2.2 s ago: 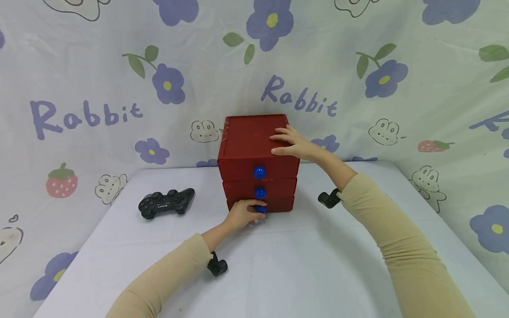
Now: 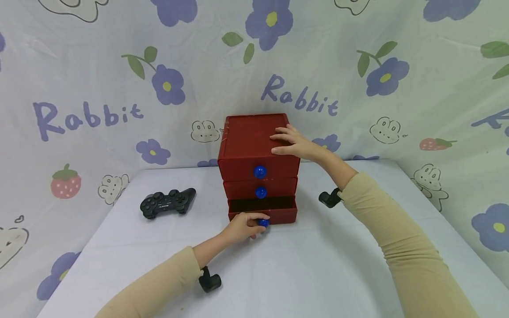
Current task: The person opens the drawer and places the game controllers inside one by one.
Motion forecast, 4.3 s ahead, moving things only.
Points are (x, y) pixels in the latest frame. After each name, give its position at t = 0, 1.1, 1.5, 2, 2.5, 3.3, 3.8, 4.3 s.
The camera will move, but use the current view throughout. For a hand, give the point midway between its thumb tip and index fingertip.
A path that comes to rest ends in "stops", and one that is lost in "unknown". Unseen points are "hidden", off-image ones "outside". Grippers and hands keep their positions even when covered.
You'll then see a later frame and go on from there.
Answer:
red drawer with blue knob: (262, 211) (263, 215) (263, 216) (264, 218) (264, 220) (270, 215) (271, 219) (274, 222)
left hand: (259, 226) (260, 235) (260, 237) (260, 239) (261, 243) (270, 240) (270, 250) (273, 256)

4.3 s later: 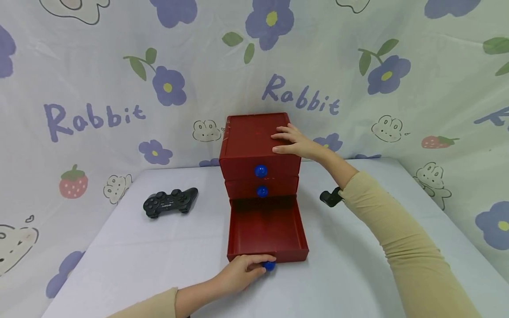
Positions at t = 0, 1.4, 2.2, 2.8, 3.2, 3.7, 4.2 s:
left hand: (264, 268) (231, 236) (172, 179) (148, 177) (155, 193) (159, 198) (159, 203)

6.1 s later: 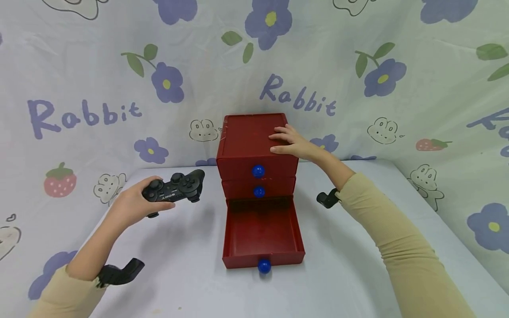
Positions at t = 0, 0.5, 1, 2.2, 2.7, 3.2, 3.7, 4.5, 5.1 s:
black game controller: (172, 190) (184, 193) (200, 202) (244, 213) (257, 216) (266, 219) stops
left hand: (158, 193) (171, 197) (188, 203) (228, 218) (243, 221) (252, 223) (252, 219) (255, 222) (255, 223)

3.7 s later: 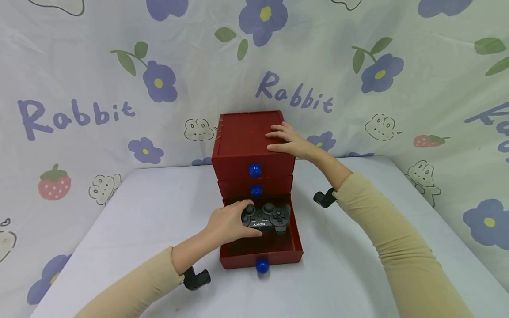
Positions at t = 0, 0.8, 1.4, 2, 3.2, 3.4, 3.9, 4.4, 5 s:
left hand: (249, 220) (253, 223) (253, 224) (252, 223) (261, 266) (260, 274) (257, 272) (258, 270) (258, 257)

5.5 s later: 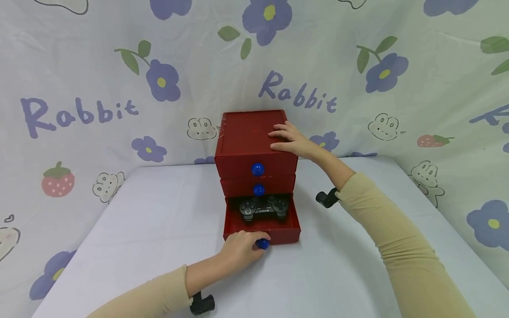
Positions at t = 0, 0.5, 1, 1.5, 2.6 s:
red drawer with blue knob: (262, 225) (261, 220) (260, 213) (260, 208) (261, 202)
left hand: (260, 247) (259, 241) (258, 231) (258, 223) (257, 208)

